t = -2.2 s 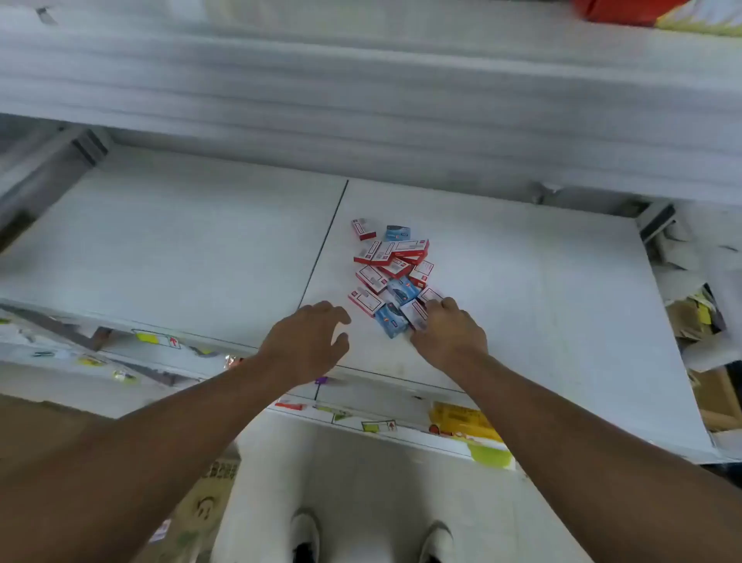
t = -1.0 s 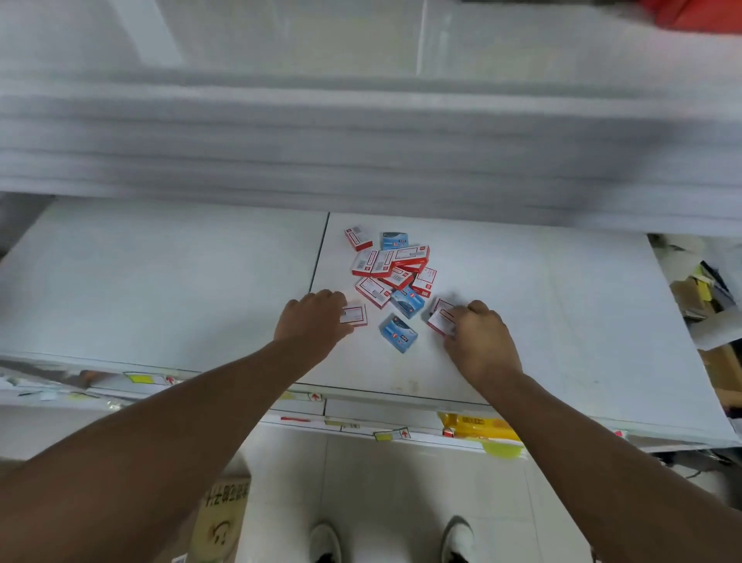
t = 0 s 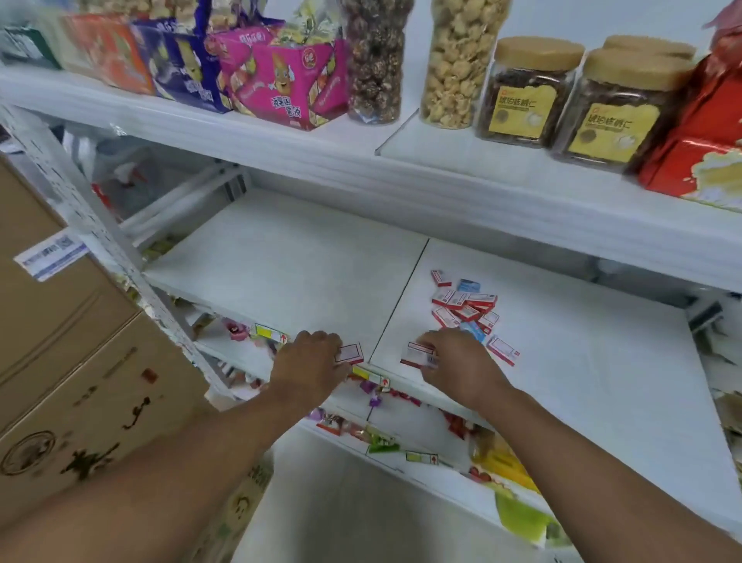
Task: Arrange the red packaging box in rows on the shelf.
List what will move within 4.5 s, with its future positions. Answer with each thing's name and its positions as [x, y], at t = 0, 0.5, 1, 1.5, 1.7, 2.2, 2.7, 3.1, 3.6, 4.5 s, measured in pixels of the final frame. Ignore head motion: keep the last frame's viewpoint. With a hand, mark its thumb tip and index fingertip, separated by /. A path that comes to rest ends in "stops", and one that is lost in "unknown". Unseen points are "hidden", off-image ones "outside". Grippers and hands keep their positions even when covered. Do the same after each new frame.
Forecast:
small red and white box: [348, 354] [323, 343] [345, 317] [363, 296] [371, 299] [366, 296] [366, 296] [366, 296] [368, 296] [378, 290]
small red and white box: [420, 356] [398, 368] [409, 353] [404, 344] [393, 340] [362, 317] [360, 317] [360, 317] [365, 312] [374, 302]
left hand: [351, 361]/[338, 351] [323, 350]/[318, 336] [343, 325]/[338, 313] [363, 306]/[362, 295] [371, 308]/[373, 296] [327, 309]/[336, 289] [331, 317]/[337, 303] [335, 305]/[342, 301] [348, 285]/[355, 288] [360, 264]/[368, 271]
right hand: [428, 368]/[418, 350] [397, 384]/[396, 360] [409, 363]/[404, 343] [410, 353]/[405, 347] [396, 347]/[393, 344] [365, 325]/[363, 307] [375, 314]/[382, 312] [379, 310]/[376, 307] [382, 306]/[380, 300] [388, 292]/[387, 292]

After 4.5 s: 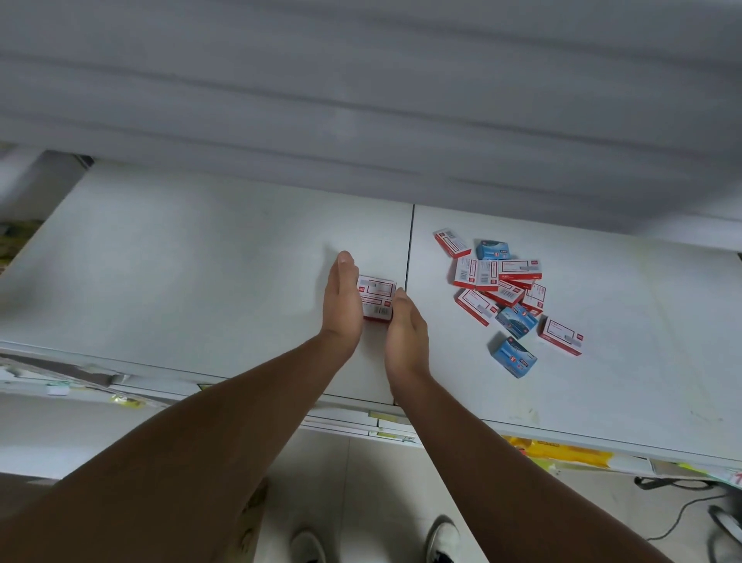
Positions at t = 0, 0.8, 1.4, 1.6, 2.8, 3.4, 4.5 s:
small red and white box: [562, 335] [562, 335] [562, 335] [562, 335] [562, 335] [578, 355] [588, 348]
small red and white box: [477, 305] [477, 305] [477, 305] [477, 305] [477, 305] [486, 310] [475, 337]
left hand: [345, 257]/[353, 258] [375, 329]/[368, 291] [502, 391]/[486, 342] [551, 436]/[535, 378] [527, 449]/[516, 407] [484, 321]/[495, 301] [480, 365]/[482, 324]
right hand: [402, 297]/[393, 290] [463, 338]/[462, 317] [593, 404]/[577, 360] [648, 477]/[638, 418] [585, 364]/[582, 318] [593, 377]/[585, 362] [594, 360]/[576, 333]

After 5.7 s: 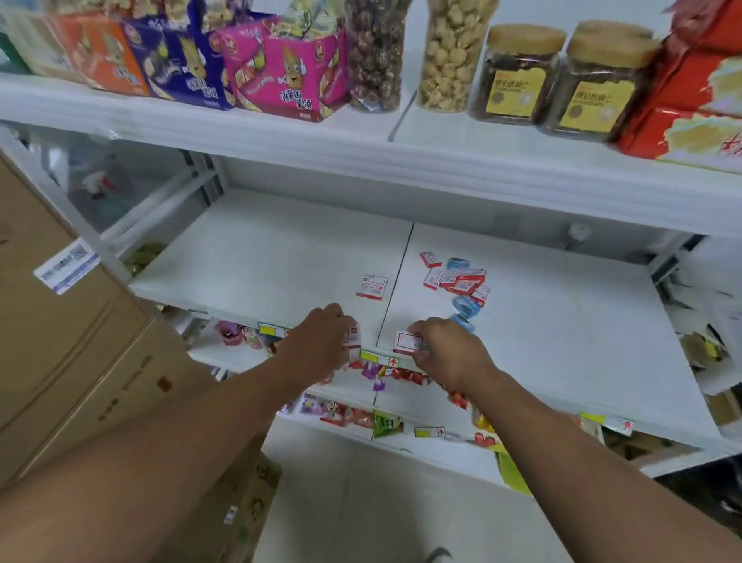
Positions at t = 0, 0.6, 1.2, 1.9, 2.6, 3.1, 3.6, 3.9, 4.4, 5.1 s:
small red and white box: [374, 281] [374, 281] [374, 281] [374, 281] [374, 281] [375, 279] [379, 268] stops
small red and white box: [371, 291] [371, 291] [371, 291] [371, 291] [371, 291] [371, 289] [375, 279] [374, 274] stops
small red and white box: [408, 342] [416, 335] [407, 328] [357, 325] [360, 321] [362, 305] [366, 296] stops
small red and white box: [350, 338] [357, 323] [371, 307] [365, 304] [365, 304] [366, 296] [369, 286] stops
left hand: [347, 348]/[353, 323] [348, 336]/[360, 315] [365, 316]/[375, 305] [322, 336]/[326, 323] [339, 301]/[344, 302] [345, 288]/[352, 288] [351, 275]/[361, 276] [354, 265]/[362, 273] [363, 277]/[360, 269] [387, 293]/[382, 274]
right hand: [417, 352]/[411, 344] [422, 346]/[415, 338] [414, 337]/[412, 335] [360, 333]/[361, 318] [377, 309]/[387, 309] [378, 285]/[380, 289] [382, 281]/[376, 277] [381, 277]/[376, 272] [375, 281]/[378, 270] [446, 297]/[452, 281]

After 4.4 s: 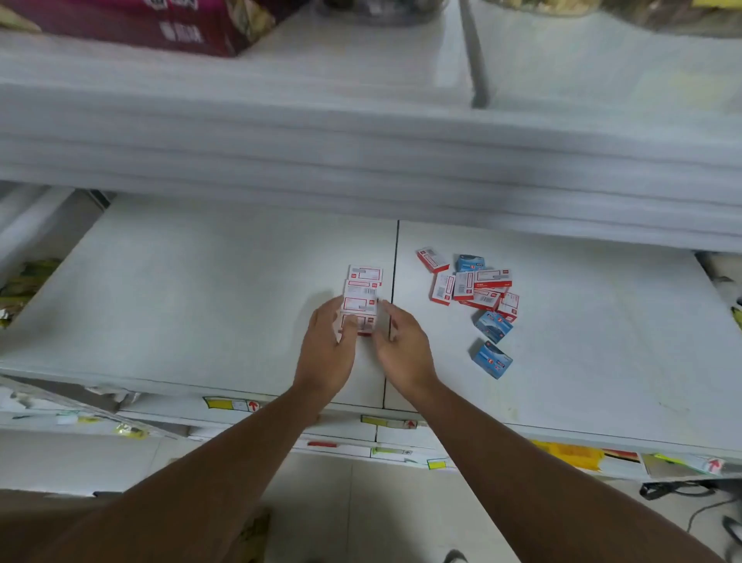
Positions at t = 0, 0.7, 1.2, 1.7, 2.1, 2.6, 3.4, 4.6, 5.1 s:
small red and white box: [464, 284] [464, 284] [464, 284] [464, 284] [464, 284] [464, 284] [470, 280] [439, 345] [448, 410]
small red and white box: [493, 277] [493, 277] [493, 277] [493, 277] [493, 277] [487, 278] [548, 291] [566, 342] [563, 385]
left hand: [354, 315]/[345, 299] [405, 361]/[388, 321] [440, 397]/[404, 355] [449, 455]/[424, 414] [483, 398]/[456, 368] [464, 383]/[447, 362] [476, 286]/[447, 279] [443, 367]/[434, 335] [447, 430]/[432, 387]
right hand: [373, 321]/[373, 300] [499, 355]/[495, 318] [551, 402]/[543, 363] [594, 478]/[589, 423] [557, 380]/[553, 359] [496, 287]/[496, 267] [553, 303]/[548, 294] [571, 356]/[562, 327] [569, 403]/[551, 364]

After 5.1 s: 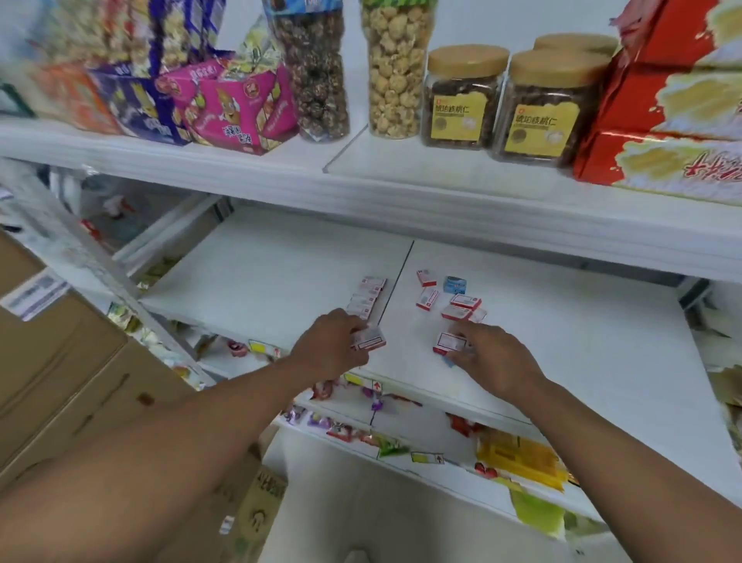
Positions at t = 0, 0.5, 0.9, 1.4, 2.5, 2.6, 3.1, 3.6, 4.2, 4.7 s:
small red and white box: [373, 283] [373, 283] [373, 283] [373, 283] [373, 283] [373, 283] [373, 283] [375, 271] [380, 261] [380, 261]
small red and white box: [368, 294] [368, 294] [368, 294] [368, 294] [368, 294] [368, 294] [368, 294] [370, 281] [375, 269] [376, 269]
small red and white box: [358, 311] [358, 311] [358, 311] [358, 311] [358, 311] [358, 311] [358, 311] [360, 300] [366, 286] [366, 287]
small red and white box: [363, 302] [363, 302] [363, 302] [363, 302] [363, 302] [363, 302] [363, 302] [365, 290] [370, 278] [371, 278]
small red and white box: [368, 339] [332, 359] [337, 329] [348, 328] [340, 323] [340, 323] [344, 320] [354, 308] [362, 295] [362, 297]
small red and white box: [451, 344] [422, 371] [394, 365] [379, 366] [339, 341] [339, 341] [344, 334] [352, 321] [360, 308] [357, 308]
left hand: [367, 354]/[370, 334] [329, 372]/[337, 350] [332, 339]/[340, 318] [345, 339]/[355, 317] [314, 348]/[316, 334] [314, 336]/[316, 325] [333, 314]/[338, 311] [338, 295]/[347, 295] [347, 281]/[350, 283] [339, 297]/[336, 287]
right hand: [447, 352]/[447, 330] [421, 379]/[419, 359] [393, 372]/[395, 358] [377, 374]/[382, 362] [357, 330]/[366, 324] [363, 336]/[368, 327] [351, 314]/[364, 316] [370, 305]/[363, 302] [369, 289]/[361, 286] [396, 310]/[408, 300]

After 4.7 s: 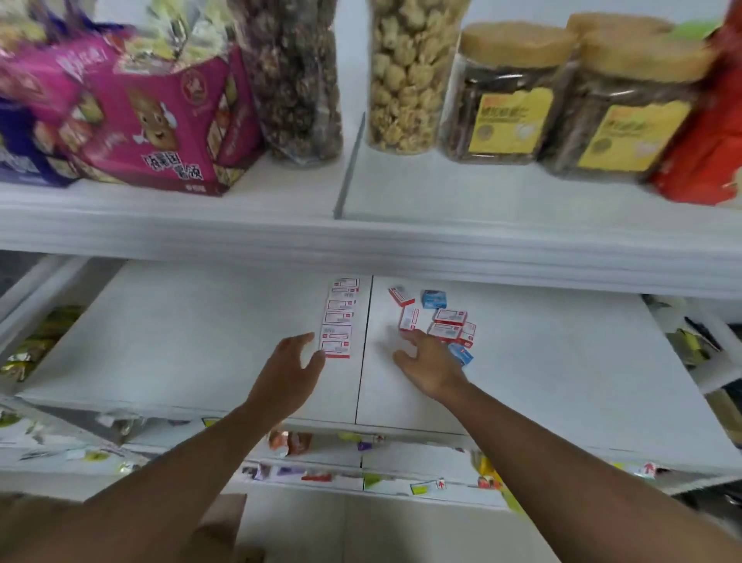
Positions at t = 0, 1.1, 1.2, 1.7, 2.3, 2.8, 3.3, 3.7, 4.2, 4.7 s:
small red and white box: [409, 318] [409, 318] [409, 318] [409, 318] [409, 318] [409, 318] [418, 314] [410, 329] [365, 377] [317, 405]
small red and white box: [444, 331] [444, 331] [444, 331] [444, 331] [444, 331] [436, 328] [452, 334] [471, 336] [450, 326] [410, 378]
left hand: [325, 349]/[314, 333] [390, 450]/[375, 407] [391, 465]/[378, 419] [428, 409]/[407, 378] [413, 393]/[395, 371] [414, 336]/[404, 326] [433, 323]/[404, 315] [418, 344]/[399, 335] [377, 394]/[361, 385] [323, 426]/[303, 406]
right hand: [395, 350]/[401, 332] [465, 466]/[468, 420] [474, 472]/[476, 427] [488, 401]/[491, 369] [449, 342]/[448, 326] [449, 334]/[445, 320] [459, 339]/[462, 324] [484, 342]/[481, 332] [472, 331]/[456, 318] [429, 382]/[411, 369]

